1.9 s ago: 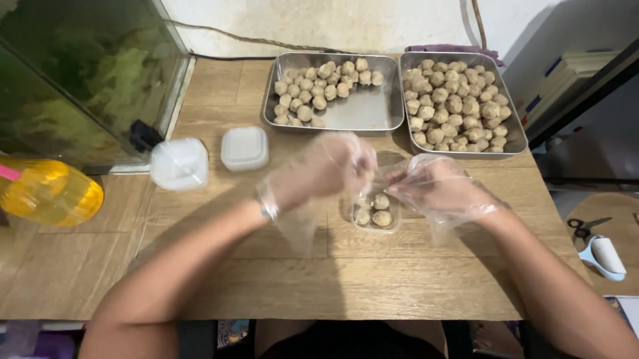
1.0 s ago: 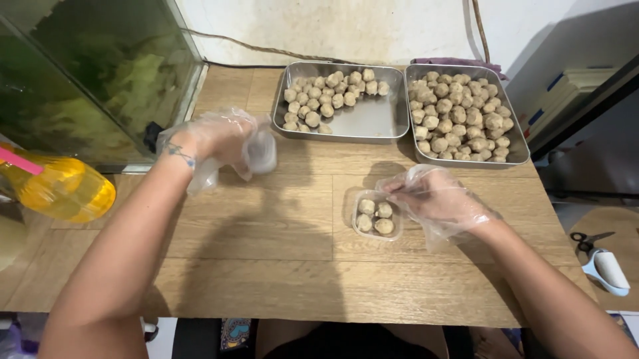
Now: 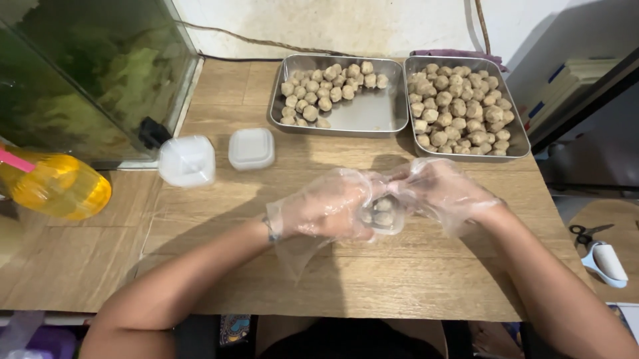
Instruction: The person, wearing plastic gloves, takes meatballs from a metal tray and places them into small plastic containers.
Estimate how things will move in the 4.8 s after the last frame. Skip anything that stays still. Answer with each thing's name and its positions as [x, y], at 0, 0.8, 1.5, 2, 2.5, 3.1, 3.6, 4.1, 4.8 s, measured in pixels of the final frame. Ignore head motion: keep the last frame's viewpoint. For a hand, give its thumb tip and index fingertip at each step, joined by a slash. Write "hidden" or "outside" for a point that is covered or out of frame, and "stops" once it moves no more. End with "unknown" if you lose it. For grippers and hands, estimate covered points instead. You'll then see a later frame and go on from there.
small clear plastic container: [382, 214] [382, 214] [507, 283] hidden hidden hidden hidden hidden hidden
clear plastic lid: [379, 207] [382, 210] [508, 279] hidden hidden hidden hidden hidden hidden
small clear plastic container: [187, 160] [187, 160] [187, 160] [188, 160] [185, 159] [170, 141] [336, 202] [367, 215] [367, 215]
left hand: [368, 240]/[378, 200] [374, 217]/[378, 201] [412, 248]/[411, 243] [186, 158]/[179, 161] [181, 179]/[178, 192] [161, 177]/[167, 174] [324, 220]/[337, 231] [329, 133]/[319, 157] [315, 108]/[317, 104]
right hand: [387, 192]/[389, 190] [382, 202]/[380, 195] [322, 138]/[318, 134] [416, 177]/[395, 159] [452, 158]/[429, 150] [456, 164]/[418, 164] [454, 160]/[414, 160] [471, 181]/[430, 182] [374, 167]/[374, 162]

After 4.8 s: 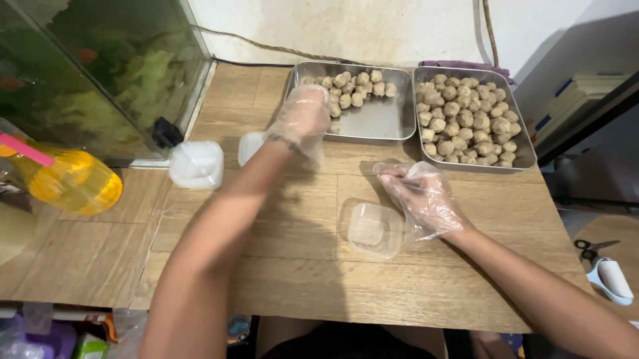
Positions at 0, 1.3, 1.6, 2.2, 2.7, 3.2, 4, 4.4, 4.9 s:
meatball: hidden hidden [395, 184] [373, 224] stops
left hand: [324, 114]/[326, 110] [349, 125]/[350, 122] [403, 201]/[408, 184] [309, 146]/[307, 121] [340, 123]/[333, 116] [377, 190]/[374, 191] [349, 144]/[347, 149] [355, 227]/[345, 220] [258, 187]/[253, 151]
right hand: [381, 174]/[380, 169] [391, 184]/[393, 170] [391, 198]/[397, 165] [389, 201]/[379, 190] [388, 182]/[398, 171] [382, 191]/[386, 184] [386, 187]/[384, 181] [367, 203]/[364, 193] [372, 201]/[370, 193]

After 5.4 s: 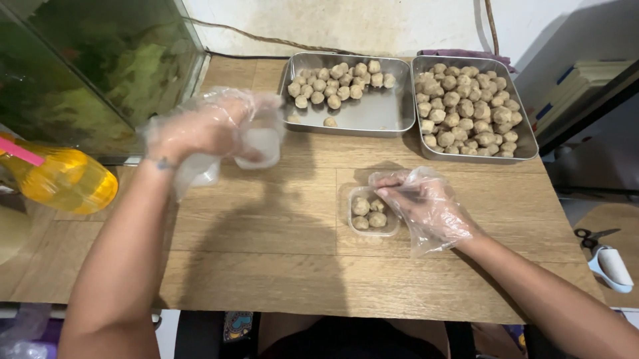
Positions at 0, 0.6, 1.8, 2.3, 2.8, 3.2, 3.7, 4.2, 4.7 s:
small clear plastic container: [372, 212] [377, 215] [506, 279] hidden hidden hidden hidden hidden hidden
clear plastic lid: [260, 130] [375, 209] [506, 276] hidden hidden hidden hidden hidden hidden
small clear plastic container: [198, 170] [198, 170] [198, 170] [188, 163] [187, 161] [189, 163] [179, 144] [184, 150] [308, 159]
left hand: [263, 177]/[251, 142] [374, 252]/[376, 199] [359, 218]/[344, 216] [197, 129]/[199, 144] [182, 201]/[193, 140] [181, 216]/[178, 160] [168, 181]/[173, 136] [173, 178]/[167, 153] [295, 180]/[311, 136]
right hand: [378, 198]/[374, 188] [386, 200]/[385, 187] [318, 138]/[319, 127] [416, 167]/[388, 161] [449, 175]/[418, 167] [456, 175]/[425, 172] [347, 116]/[346, 118] [319, 129]/[306, 121] [316, 100]/[317, 109]

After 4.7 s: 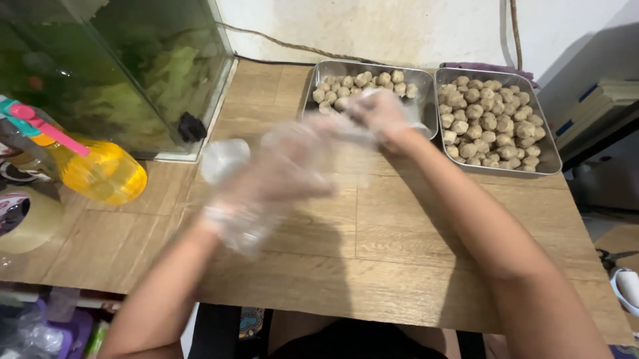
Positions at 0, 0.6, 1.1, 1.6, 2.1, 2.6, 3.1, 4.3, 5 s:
small clear plastic container: [341, 160] [394, 200] [394, 201] [394, 200] [395, 203] [395, 201] stops
left hand: [327, 179]/[345, 138] [393, 235]/[399, 178] [385, 230]/[392, 181] [381, 230]/[386, 209] [386, 233]/[388, 210] [384, 232]/[388, 199] [388, 232]/[383, 180] [384, 228]/[382, 179] [351, 215]/[363, 145]
right hand: [344, 104]/[344, 114] [410, 198]/[395, 205] [368, 115]/[377, 111] [397, 149]/[395, 142] [400, 190]/[403, 184] [355, 123]/[360, 118] [392, 208]/[403, 202] [342, 120]/[353, 117] [457, 159]/[459, 152]

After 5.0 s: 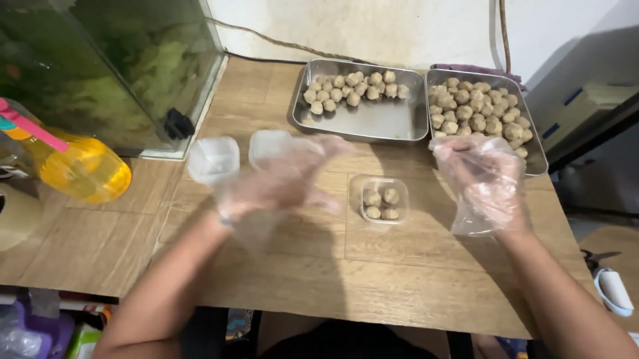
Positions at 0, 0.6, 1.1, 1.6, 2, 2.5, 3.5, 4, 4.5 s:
small clear plastic container: [383, 200] [383, 200] [383, 200] [387, 195] [379, 196] [504, 264] hidden hidden hidden
clear plastic lid: [270, 148] [276, 146] [353, 156] [386, 188] [379, 191] [505, 260] hidden hidden hidden
small clear plastic container: [214, 160] [214, 160] [214, 160] [214, 160] [214, 160] [214, 160] [212, 156] [208, 153] [298, 147]
left hand: [336, 215]/[348, 145] [263, 187]/[278, 138] [299, 197]/[335, 160] [388, 227]/[392, 173] [372, 196]/[370, 182] [479, 251]/[476, 239] [216, 180]/[235, 128] [198, 177]/[215, 142] [300, 164]/[318, 129]
right hand: [442, 159]/[444, 152] [444, 183]/[426, 163] [408, 168]/[411, 140] [387, 196]/[387, 196] [374, 173]/[375, 173] [358, 84]/[352, 85] [405, 173]/[395, 167] [456, 178]/[425, 174] [402, 163]/[418, 109]

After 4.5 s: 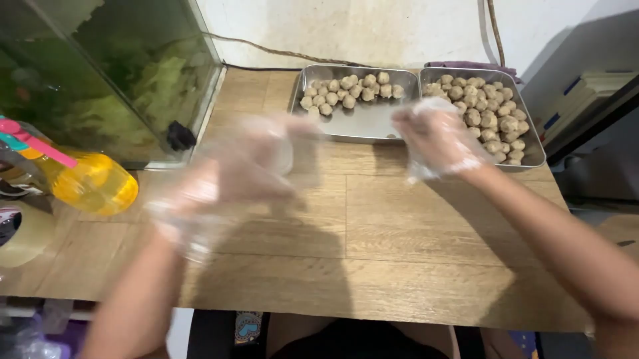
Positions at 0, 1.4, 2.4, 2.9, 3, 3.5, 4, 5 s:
small clear plastic container: [295, 155] [373, 199] [374, 199] [375, 199] [376, 196] [373, 197] [373, 195] [374, 205]
left hand: [294, 171]/[310, 136] [376, 225]/[377, 193] [379, 225]/[380, 186] [376, 230]/[374, 197] [381, 232]/[378, 192] [371, 204]/[375, 182] [383, 226]/[376, 183] [375, 227]/[371, 183]
right hand: [399, 164]/[411, 110] [401, 117]/[396, 109] [379, 198]/[371, 196] [386, 98]/[388, 106] [387, 96]/[389, 102] [386, 186]/[385, 206] [370, 134]/[370, 133] [364, 189]/[394, 193]

